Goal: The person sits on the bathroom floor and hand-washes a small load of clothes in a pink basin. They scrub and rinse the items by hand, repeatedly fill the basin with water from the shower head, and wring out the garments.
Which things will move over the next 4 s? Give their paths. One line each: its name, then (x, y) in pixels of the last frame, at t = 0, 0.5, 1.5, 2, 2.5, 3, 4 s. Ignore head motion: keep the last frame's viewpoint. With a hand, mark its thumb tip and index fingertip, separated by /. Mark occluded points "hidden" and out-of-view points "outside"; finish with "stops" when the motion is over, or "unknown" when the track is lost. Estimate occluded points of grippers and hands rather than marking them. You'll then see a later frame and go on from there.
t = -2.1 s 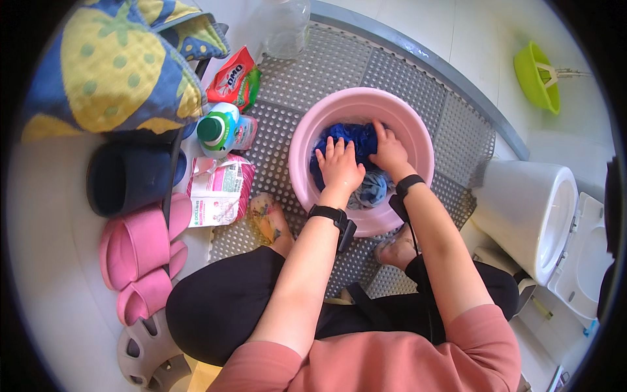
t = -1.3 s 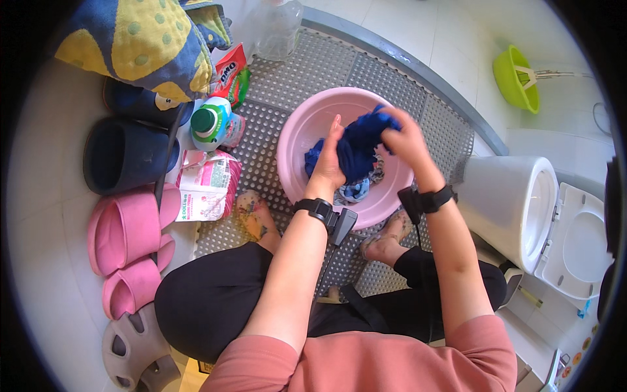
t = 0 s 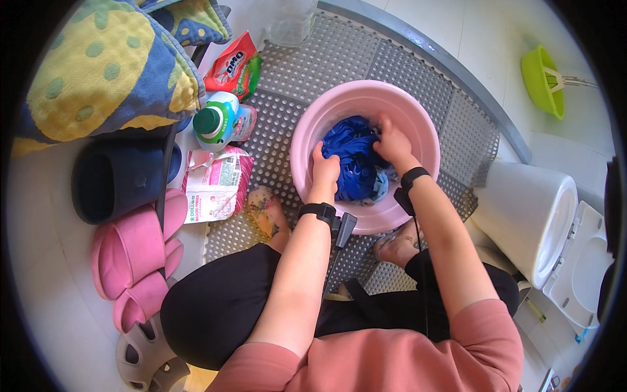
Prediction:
royal blue garment: (351, 157) (356, 163) (353, 159) (365, 156) (338, 153) (366, 150) (342, 165)
left hand: (338, 158)/(320, 144) (332, 126)/(368, 137) (355, 145)/(368, 150) (340, 162)/(331, 158) (367, 160)/(370, 156) (378, 170)/(351, 123) (356, 137)/(380, 140)
right hand: (378, 142)/(379, 121) (352, 192)/(361, 183) (394, 170)/(392, 151) (419, 140)/(419, 131) (372, 166)/(366, 148) (402, 156)/(390, 139) (359, 167)/(366, 164)

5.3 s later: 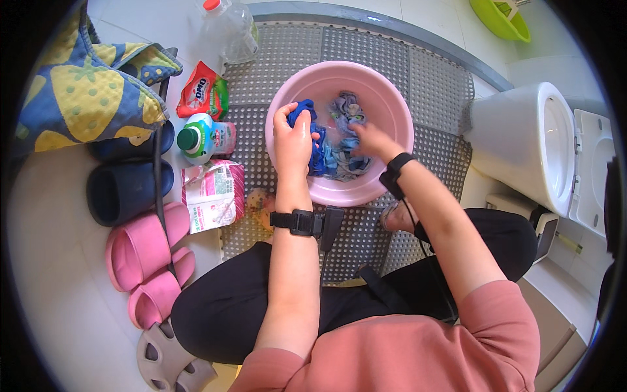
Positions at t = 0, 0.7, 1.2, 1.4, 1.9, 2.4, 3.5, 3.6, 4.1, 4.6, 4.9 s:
grey patterned garment: (349, 157) (349, 108) (348, 122) (335, 126) (353, 119) (354, 114) (354, 135) (344, 129) (350, 142) (358, 147) (343, 127)
left hand: (305, 111)/(298, 107) (312, 144)/(311, 133) (299, 141)/(299, 131) (303, 138)/(302, 130) (312, 129)/(301, 120) (300, 118)/(339, 108) (319, 111)/(349, 109) (319, 112)/(349, 113) (338, 120)/(356, 123) (333, 112)/(342, 105) (292, 114)/(293, 108)
right hand: (354, 153)/(351, 128) (359, 114)/(355, 99) (367, 126)/(371, 118) (346, 130)/(338, 108) (365, 110)/(365, 96) (379, 102)/(372, 95) (364, 116)/(362, 109) (350, 133)/(352, 127) (347, 135)/(349, 135) (370, 144)/(363, 140) (384, 124)/(383, 119)

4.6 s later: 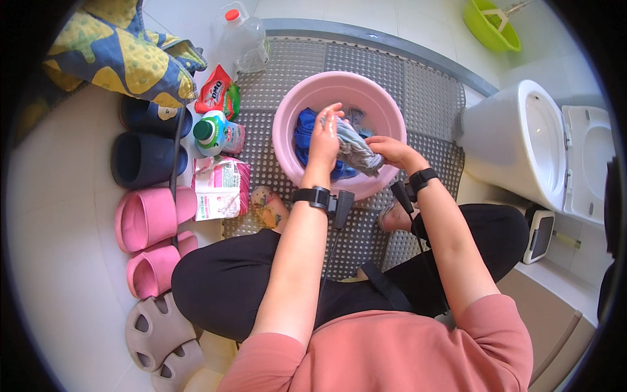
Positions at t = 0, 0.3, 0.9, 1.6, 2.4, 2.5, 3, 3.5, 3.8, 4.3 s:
grey patterned garment: (355, 147) (341, 127) (345, 141) (358, 138) (361, 143) (362, 143) (351, 150) (365, 138) (367, 125) (344, 142)
left hand: (332, 113)/(340, 108) (296, 113)/(297, 110) (292, 109)/(302, 113) (342, 129)/(349, 128) (327, 129)/(344, 136) (330, 131)/(348, 139) (331, 123)/(352, 130) (351, 119)/(351, 124) (367, 128)/(356, 128) (329, 126)/(341, 129)
right hand: (366, 145)/(359, 143) (378, 126)/(377, 122) (381, 110)/(385, 97) (370, 98)/(354, 102) (329, 128)/(333, 143) (339, 120)/(339, 135) (339, 123)/(337, 122) (368, 119)/(358, 119) (368, 114)/(372, 116) (333, 145)/(335, 137)

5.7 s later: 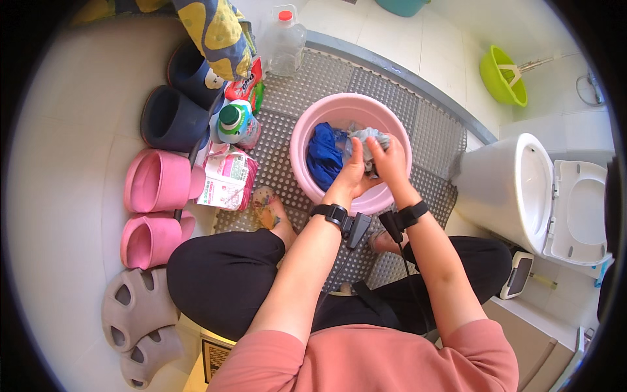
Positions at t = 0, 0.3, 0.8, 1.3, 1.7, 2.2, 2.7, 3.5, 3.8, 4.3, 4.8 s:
pink plastic basin: (351, 154) (351, 154) (351, 154) (351, 154) (351, 154) (351, 154) (348, 156) (347, 161) (363, 166) (479, 117) (525, 92)
royal blue garment: (324, 154) (324, 154) (324, 154) (324, 154) (324, 154) (324, 154) (328, 152) (358, 149) (380, 148) (509, 117) (563, 122)
grey patterned garment: (366, 147) (363, 143) (405, 153) (382, 145) (378, 161) (388, 174) (592, 256) stops
left hand: (361, 139)/(379, 144) (377, 147)/(384, 148) (406, 149)/(416, 149) (395, 160)/(392, 161) (385, 178)/(378, 182) (372, 174)/(359, 157) (339, 155)/(319, 140) (389, 181)/(379, 158) (411, 192)/(403, 168) (500, 98)/(464, 65) (569, 145)/(534, 105)
right hand: (370, 142)/(376, 136) (373, 156)/(371, 139) (391, 116)/(393, 120) (365, 141)/(368, 138) (368, 155)/(374, 153) (383, 165)/(386, 161) (388, 178)/(388, 175) (398, 192)/(392, 190) (424, 207)/(415, 203) (548, 200)/(529, 191) (579, 177)/(564, 168)

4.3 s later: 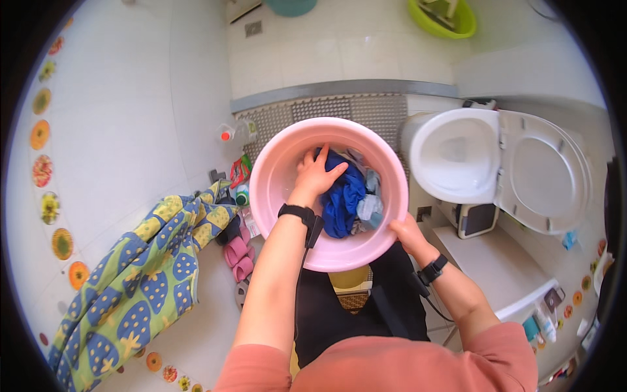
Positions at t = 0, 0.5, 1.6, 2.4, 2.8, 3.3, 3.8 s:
pink plastic basin: (329, 194) (361, 159) (466, 222) (487, 209) (493, 202) (504, 199) (507, 198)
royal blue garment: (341, 194) (401, 169) (477, 241) (493, 229) (500, 222) (506, 216) (503, 215)
left hand: (345, 168)/(324, 144) (413, 183)/(386, 148) (482, 254)/(470, 231) (498, 239)/(491, 219) (504, 233)/(498, 213) (511, 229)/(508, 208) (510, 224)/(510, 213)
right hand: (390, 224)/(384, 213) (424, 206)/(417, 194) (485, 270)/(481, 262) (497, 252)/(501, 247) (499, 249)/(506, 243) (505, 249)/(519, 239) (504, 247)/(518, 238)

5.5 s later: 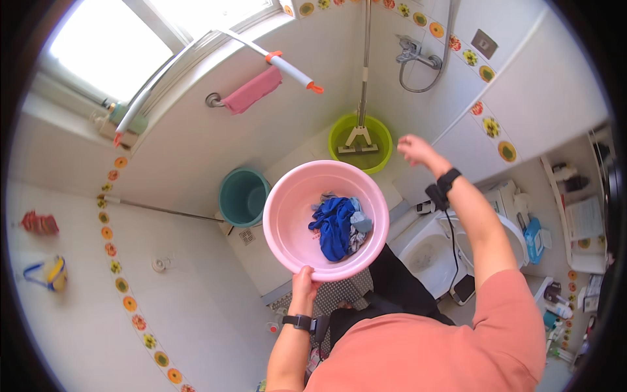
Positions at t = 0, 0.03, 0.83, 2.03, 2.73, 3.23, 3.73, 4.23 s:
pink plastic basin: (326, 220) (329, 216) (361, 121) (373, 113) (374, 118) (379, 110) stops
left hand: (310, 271)/(311, 264) (313, 264)/(313, 258) (356, 154)/(353, 152) (368, 142)/(369, 142) (362, 146)/(365, 147) (369, 135)/(370, 137) stops
right hand: (393, 152)/(395, 149) (396, 135)/(398, 130) (410, 46)/(413, 45) (414, 48)/(420, 54) stops

